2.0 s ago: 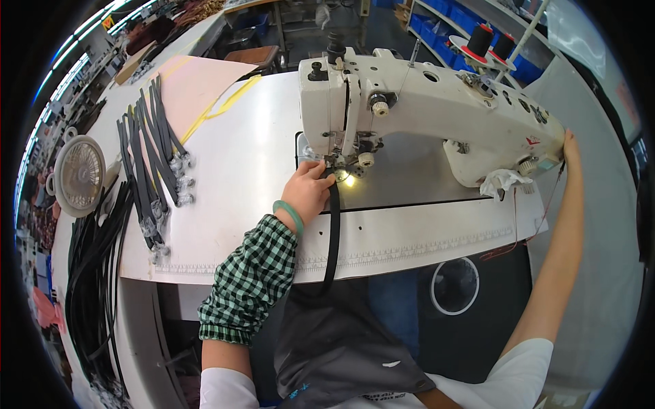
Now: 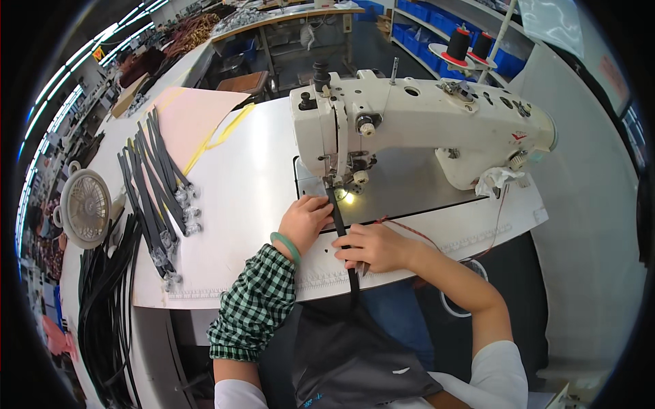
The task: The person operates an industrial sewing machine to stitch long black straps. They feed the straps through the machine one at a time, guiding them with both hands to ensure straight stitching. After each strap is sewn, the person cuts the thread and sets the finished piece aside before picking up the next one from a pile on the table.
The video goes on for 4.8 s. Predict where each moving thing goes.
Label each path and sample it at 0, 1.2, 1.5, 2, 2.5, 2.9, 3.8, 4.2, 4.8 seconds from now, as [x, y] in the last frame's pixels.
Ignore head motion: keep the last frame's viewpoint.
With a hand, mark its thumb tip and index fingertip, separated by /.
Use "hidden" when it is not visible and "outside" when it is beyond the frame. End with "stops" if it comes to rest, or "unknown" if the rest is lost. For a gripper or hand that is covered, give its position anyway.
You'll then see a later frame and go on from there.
long black strap with wrapped end: [352, 276] [337, 269] [337, 269] [338, 283] [330, 292] [329, 301] [361, 292] [358, 288] [352, 281]
long black strap with wrapped end: hidden [278, 139] [287, 157] [284, 157] [224, 138] [63, 244] hidden hidden hidden
thread snips on a red cord: [363, 268] [363, 221] [365, 237] [368, 262] [366, 252] [362, 258] [356, 265] stops
left hand: [328, 219]/[331, 207] [286, 182]/[281, 164] [298, 221]/[294, 195] [297, 219]/[293, 194] [205, 189]/[201, 173] [66, 355]/[62, 337] [323, 219]/[327, 210] [271, 211]/[280, 198] [326, 224]/[330, 213]
right hand: [349, 267]/[343, 257] [359, 226]/[363, 213] [334, 204]/[327, 194] [352, 257]/[344, 249] [355, 247]/[347, 243] [353, 249]/[347, 243] [350, 259]/[349, 254] stops

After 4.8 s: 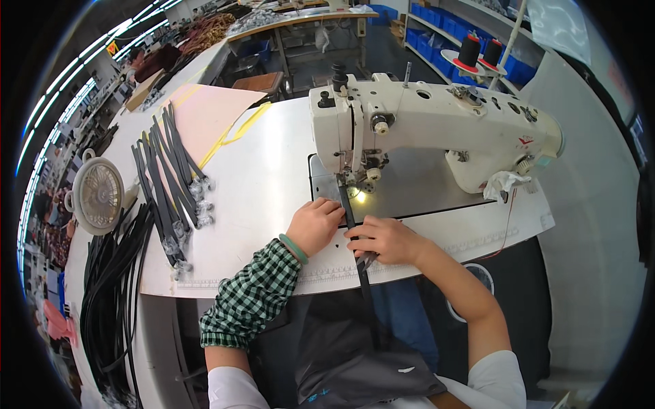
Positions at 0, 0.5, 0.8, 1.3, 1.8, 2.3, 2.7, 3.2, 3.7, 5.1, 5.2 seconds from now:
long black strap with wrapped end: [361, 270] [345, 228] [337, 217] [339, 212] [338, 208] [338, 206] [336, 195] [333, 180] hidden [274, 150] [275, 150]
thread snips on a red cord: [366, 261] [369, 262] [371, 263] [370, 263] [370, 262] [370, 262] [371, 261] [372, 257] [570, 154] [556, 168] [557, 169]
left hand: [337, 220]/[341, 210] [343, 222]/[343, 201] [345, 227]/[344, 200] [344, 226]/[345, 200] [343, 226]/[344, 198] [344, 226]/[344, 202] [339, 215]/[342, 207] [329, 187]/[333, 182] [339, 175]/[341, 174] [335, 194]/[333, 190] [335, 193]/[334, 189]
right hand: [360, 255]/[357, 249] [360, 259]/[356, 250] [364, 256]/[359, 251] [362, 258]/[356, 250] [364, 256]/[358, 251] [363, 256]/[357, 248] [365, 254]/[359, 247] [365, 248]/[360, 242] [578, 125]/[579, 127] [564, 141]/[558, 146] [564, 141]/[558, 147]

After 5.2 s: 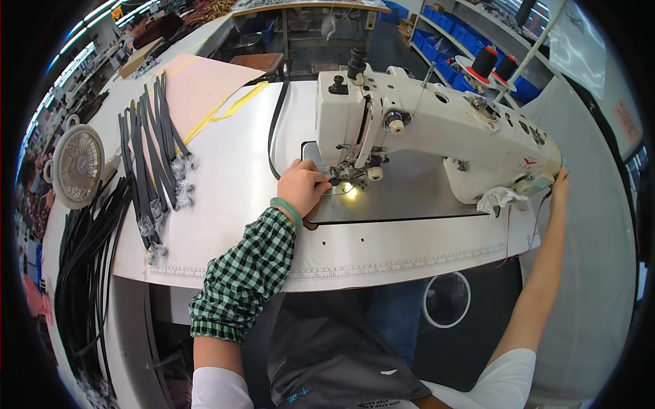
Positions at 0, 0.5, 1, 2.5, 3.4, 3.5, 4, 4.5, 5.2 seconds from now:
long black strap with wrapped end: [272, 133] [272, 129] [274, 127] [286, 144] [289, 145] [291, 147] [291, 148] [292, 178] [301, 277]
thread snips on a red cord: [551, 191] [542, 194] [541, 198] [547, 193] [536, 196] [538, 199] [496, 214] [408, 238] [355, 253]
left hand: [326, 186]/[326, 181] [327, 184]/[327, 179] [329, 181]/[328, 177] [338, 209]/[338, 197] [340, 209]/[340, 199] [342, 207]/[341, 199] [343, 202]/[341, 187] [343, 231]/[339, 229] [354, 300]/[355, 285]
right hand: [562, 166]/[554, 170] [560, 180]/[551, 176] [559, 179]/[553, 179] [559, 168]/[553, 173] [555, 178]/[549, 176] [558, 182]/[554, 181] [495, 203]/[491, 200] [404, 236]/[403, 228] [347, 252]/[341, 245]

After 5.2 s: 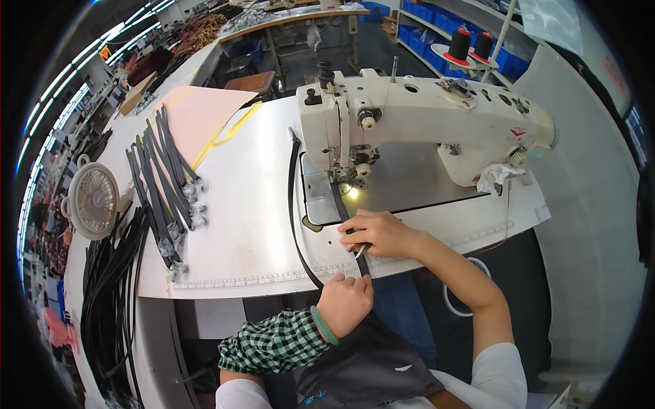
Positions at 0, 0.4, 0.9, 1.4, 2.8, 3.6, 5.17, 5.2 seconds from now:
long black strap with wrapped end: [313, 278] [372, 305] [361, 284] [356, 267] [353, 264] [348, 231] [339, 207] [340, 208]
left hand: [366, 294]/[365, 280] [370, 337]/[371, 322] [359, 314]/[350, 308] [334, 225]/[336, 204] [334, 222]/[333, 196] [338, 222]/[336, 198] [335, 216]/[336, 201] [335, 215]/[336, 202]
right hand: [354, 250]/[347, 243] [355, 251]/[352, 245] [358, 259]/[355, 255] [354, 258]/[351, 253] [352, 257]/[348, 249] [357, 258]/[351, 248] [361, 241]/[352, 236] [362, 239]/[352, 234]

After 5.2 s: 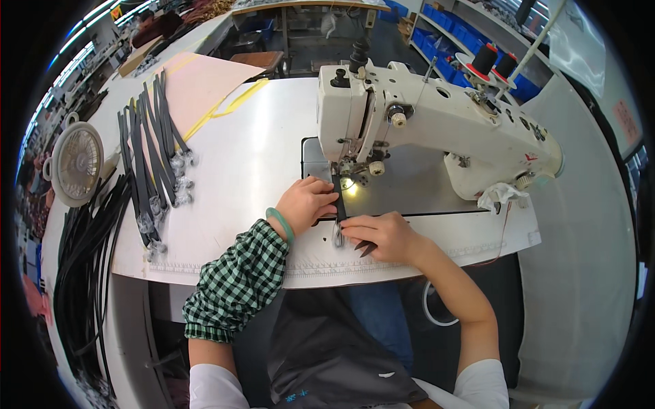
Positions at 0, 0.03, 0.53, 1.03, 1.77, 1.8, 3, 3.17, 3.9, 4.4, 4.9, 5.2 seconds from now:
long black strap with wrapped end: [339, 202] [339, 203] [337, 185] [338, 179] [338, 178] [338, 178] [336, 177] [336, 177] [336, 176] [339, 175] [339, 176] [334, 177]
thread snips on a red cord: [365, 247] [365, 246] [364, 217] [476, 201] [554, 189] [556, 189] [550, 189] [553, 192] [541, 193] stops
left hand: [332, 211]/[335, 196] [332, 210]/[335, 196] [325, 200]/[335, 191] [334, 199]/[339, 188] [333, 197]/[339, 188] [333, 197]/[339, 188] [331, 194]/[338, 184] [332, 193]/[337, 184] [332, 192]/[336, 185] [333, 191]/[335, 184] [329, 194]/[335, 185] [328, 194]/[335, 184]
right hand: [358, 241]/[349, 235] [359, 239]/[349, 232] [361, 214]/[350, 204] [583, 158]/[585, 155] [566, 158]/[568, 159] [565, 154]/[567, 155] [565, 158]/[563, 162] [563, 157]/[558, 162] [561, 172]/[555, 171] stops

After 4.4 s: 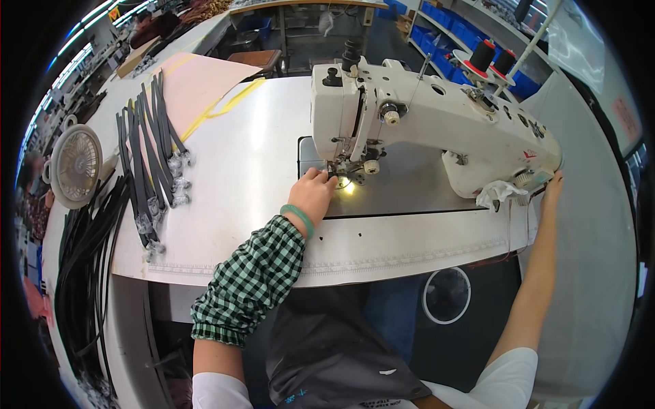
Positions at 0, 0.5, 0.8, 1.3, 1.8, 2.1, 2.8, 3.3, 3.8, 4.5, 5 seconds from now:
long black strap with wrapped end: [332, 174] [332, 175] [327, 176] [321, 177] [298, 113] [303, 111] [305, 111] [305, 111] [305, 111] hidden hidden
long black strap with wrapped end: hidden hidden hidden hidden hidden hidden [199, 209] [327, 265] [325, 282] [322, 253] [336, 256]
thread snips on a red cord: [539, 190] [541, 190] [539, 187] [530, 187] [510, 199] [492, 209] [404, 250] [342, 313] [344, 320] [559, 180] [563, 172]
left hand: [326, 190]/[328, 183] [323, 193]/[329, 184] [322, 193]/[328, 182] [319, 193]/[323, 182] [298, 160]/[296, 158] [301, 158]/[302, 150] [257, 239]/[260, 229] [298, 164]/[299, 162] [290, 217]/[291, 186] [320, 194]/[326, 181] [324, 198]/[336, 182]
right hand: [559, 167]/[551, 164] [557, 167]/[548, 165] [559, 163]/[553, 164] [552, 173]/[546, 169] [557, 145]/[553, 149] [556, 170]/[552, 167] [391, 240]/[384, 235] [338, 315]/[333, 321] [332, 319]/[332, 325] [560, 174]/[555, 170] [562, 137]/[561, 141]

